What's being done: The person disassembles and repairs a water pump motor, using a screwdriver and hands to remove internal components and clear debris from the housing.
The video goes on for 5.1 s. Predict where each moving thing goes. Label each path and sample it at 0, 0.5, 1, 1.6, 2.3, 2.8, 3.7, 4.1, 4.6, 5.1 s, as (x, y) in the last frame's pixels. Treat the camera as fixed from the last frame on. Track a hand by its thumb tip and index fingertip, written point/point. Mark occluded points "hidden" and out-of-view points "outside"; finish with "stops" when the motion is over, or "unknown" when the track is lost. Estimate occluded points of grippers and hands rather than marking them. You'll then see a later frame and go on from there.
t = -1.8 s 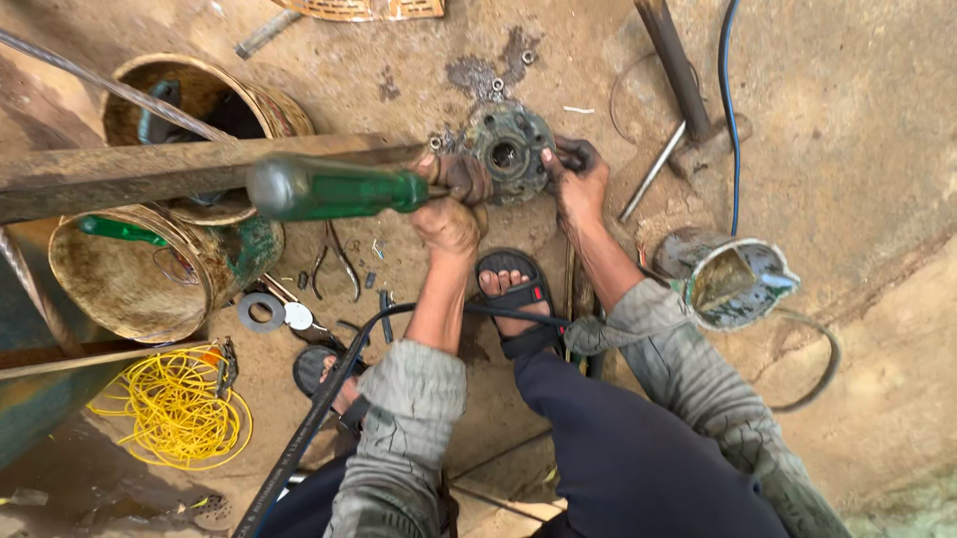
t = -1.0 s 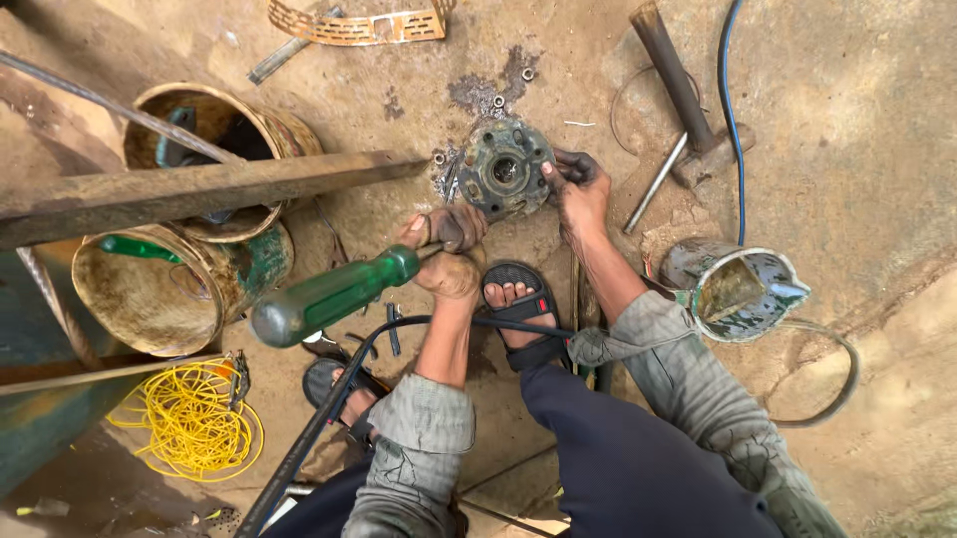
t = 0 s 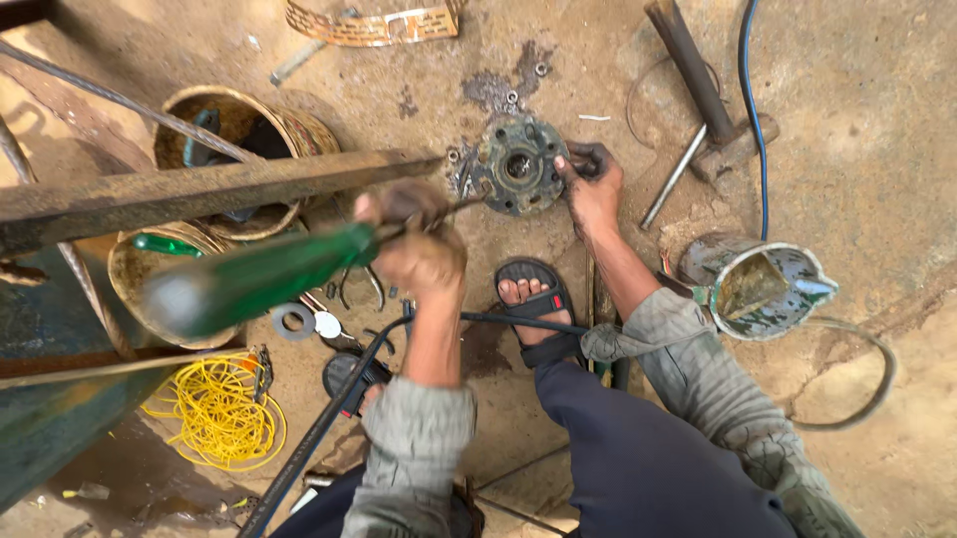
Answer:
long green-handled screwdriver: (332, 251) (400, 145) (412, 316) stops
round rusty pump housing: (520, 163) (467, 375) stops
long flat black power cable: (383, 333) (383, 333) (383, 333) outside (535, 158) outside outside hidden hidden (670, 458)
left hand: (352, 225)/(402, 248) (394, 154)/(412, 169) outside unknown
right hand: (557, 159)/(568, 148) (575, 219)/(591, 198) (887, 490)/(951, 479) outside outside/(932, 532) outside outside outside outside outside

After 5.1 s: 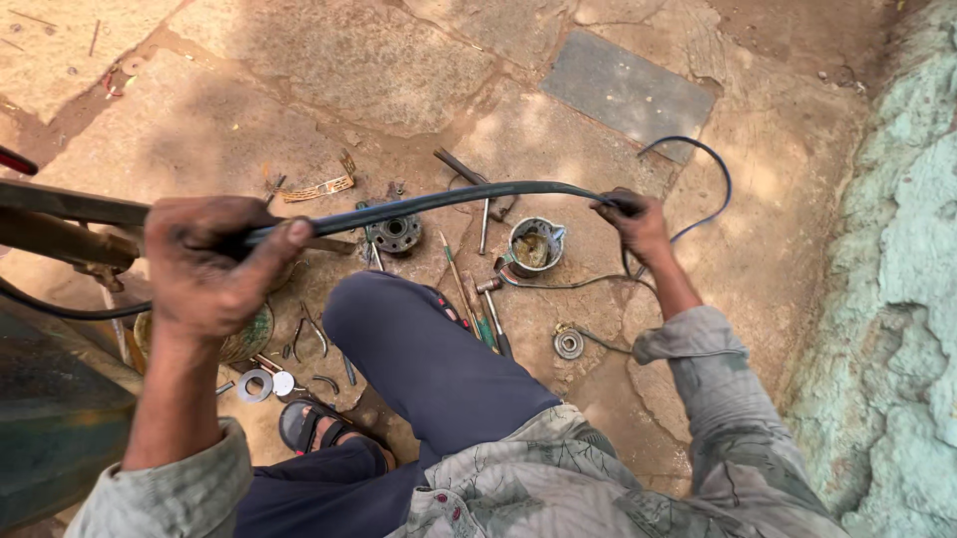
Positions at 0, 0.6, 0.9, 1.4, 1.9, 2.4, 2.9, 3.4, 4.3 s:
long flat black power cable: (456, 196) (423, 282) (433, 221) (437, 262) (412, 204) (323, 229) (359, 346) (356, 305) (313, 371)
left hand: (302, 218)/(273, 253) (273, 265)/(284, 247) (356, 230)/(339, 264) (135, 379)/(148, 403) (387, 213)/(360, 201) (269, 271)/(264, 269) (210, 442)/(206, 452) (327, 368)/(308, 337) (294, 411)/(303, 440)
right hand: (597, 210)/(594, 207) (563, 234)/(553, 224) (515, 223)/(508, 221) (698, 170)/(692, 171) (426, 186)/(447, 168) (375, 202)/(398, 192) (470, 248)/(501, 257) (405, 259)/(386, 257) (405, 238)/(431, 249)

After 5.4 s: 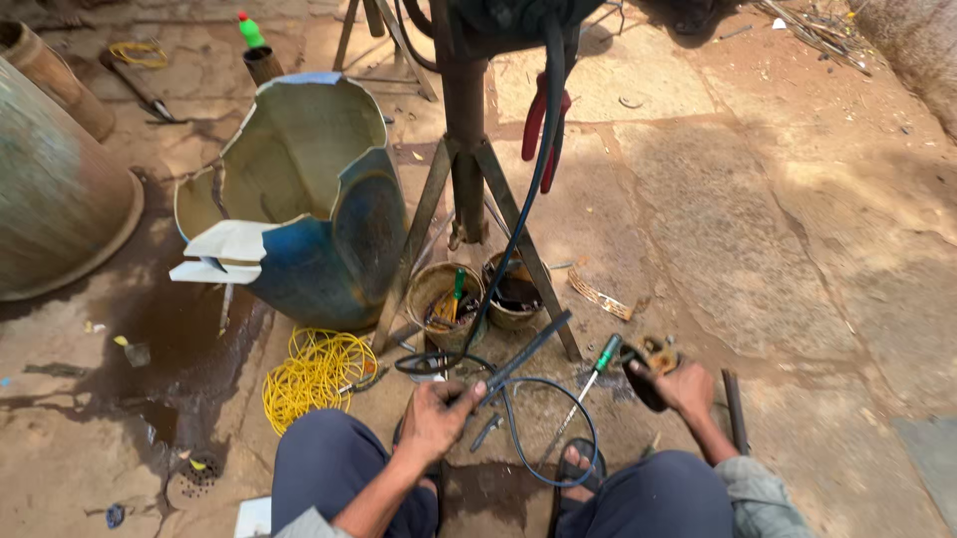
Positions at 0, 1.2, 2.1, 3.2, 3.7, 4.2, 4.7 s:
round rusty pump housing: (649, 375) (729, 337) (698, 343) (749, 338) (718, 344) (705, 341) (732, 334)
long flat black power cable: (486, 386) (552, 394) (593, 384) (638, 371) (619, 375) (601, 374) (585, 384)
left hand: (481, 387)/(464, 411) (557, 398)/(537, 392) (619, 380)/(602, 382) (636, 378)/(623, 397) (622, 379)/(610, 395) (599, 381)/(589, 394) (566, 391)/(545, 416)
right hand: (634, 368)/(668, 368) (836, 365)/(792, 312) (803, 357)/(750, 313) (860, 368)/(829, 326) (822, 363)/(772, 313) (801, 355)/(752, 309) (837, 359)/(792, 316)

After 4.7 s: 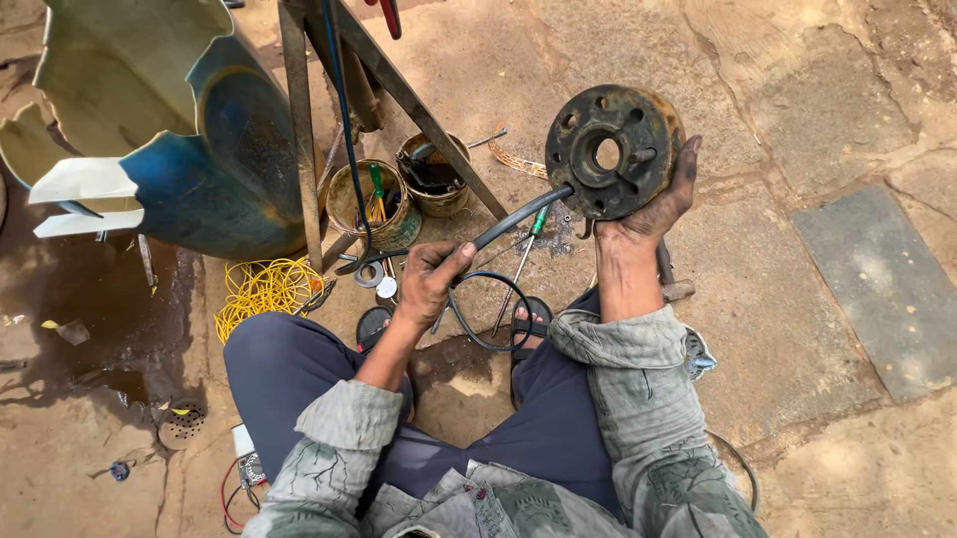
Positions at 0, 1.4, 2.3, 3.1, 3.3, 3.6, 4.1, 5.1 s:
round rusty pump housing: (613, 151) (582, 161) (620, 206) (648, 220) (654, 219) (643, 224) (641, 229) (627, 215)
long flat black power cable: (486, 238) (509, 220) (546, 289) (482, 319) (466, 307) (472, 314) (466, 300) (438, 267)
left hand: (468, 248)/(456, 279) (512, 222)/(507, 226) (550, 300)/(546, 293) (403, 361)/(408, 343) (392, 350)/(394, 334) (394, 351)/(400, 337) (391, 337)/(391, 322) (399, 320)/(403, 311)
right hand: (700, 144)/(661, 114) (658, 136)/(615, 116) (688, 154)/(660, 152) (709, 167)/(688, 172) (712, 170)/(691, 178) (697, 174)/(680, 184) (698, 176)/(678, 188) (691, 171)/(663, 177)

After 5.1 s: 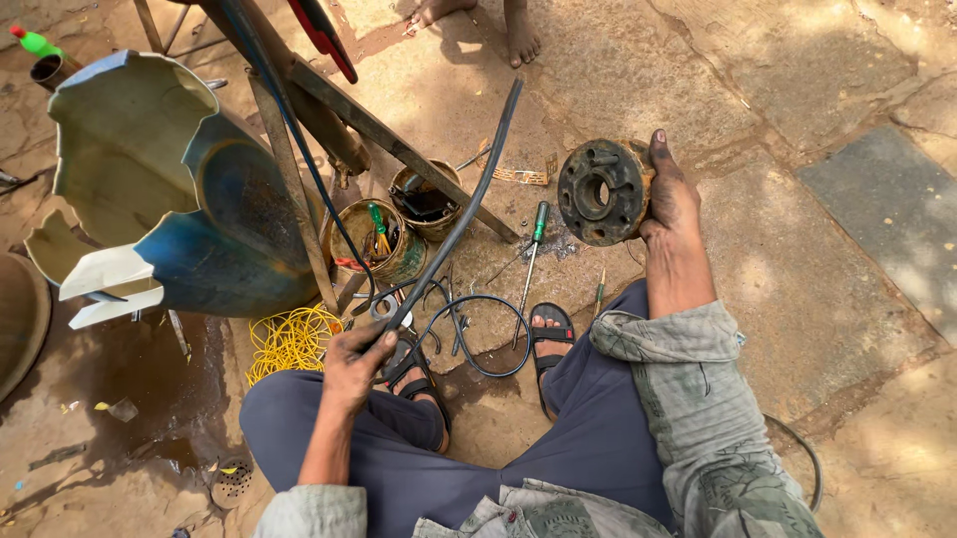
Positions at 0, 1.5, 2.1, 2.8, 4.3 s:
round rusty pump housing: (606, 191) (524, 190) (622, 218) (568, 227) outside
long flat black power cable: (426, 276) (416, 164) (429, 154) (401, 160) (234, 11)
left hand: (396, 336)/(400, 327) (474, 200)/(501, 187) (452, 163)/(469, 168) (444, 186)/(463, 184) (224, 21)/(247, 31)
right hand: (661, 136)/(635, 147) (598, 218)/(565, 180) (720, 269)/(670, 168) (573, 335)/(620, 278) outside

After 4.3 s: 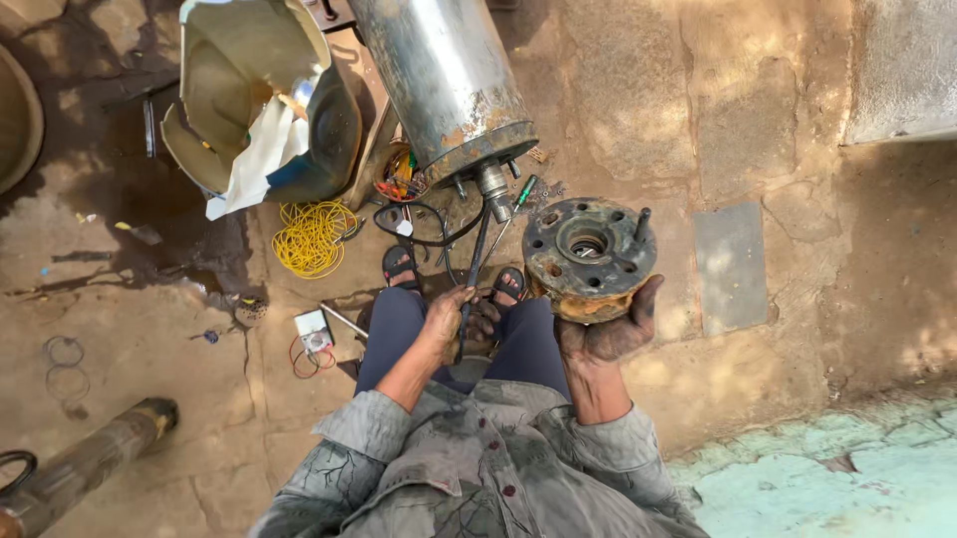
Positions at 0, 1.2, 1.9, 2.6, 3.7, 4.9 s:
round rusty pump housing: (589, 257) (783, 378) (874, 418) (857, 386) (928, 436) outside
long flat black power cable: (473, 276) (598, 343) (699, 383) (756, 415) (726, 361) (802, 379)
left hand: (469, 290)/(481, 303) (544, 340)/(539, 327) (659, 382)/(647, 364) (712, 412)/(705, 391) (724, 365)/(665, 346) (792, 370)/(744, 352)
right hand: (662, 283)/(632, 236) (863, 396)/(812, 357) (948, 444)/(887, 391) (928, 408)/(868, 366) outside/(936, 405) outside

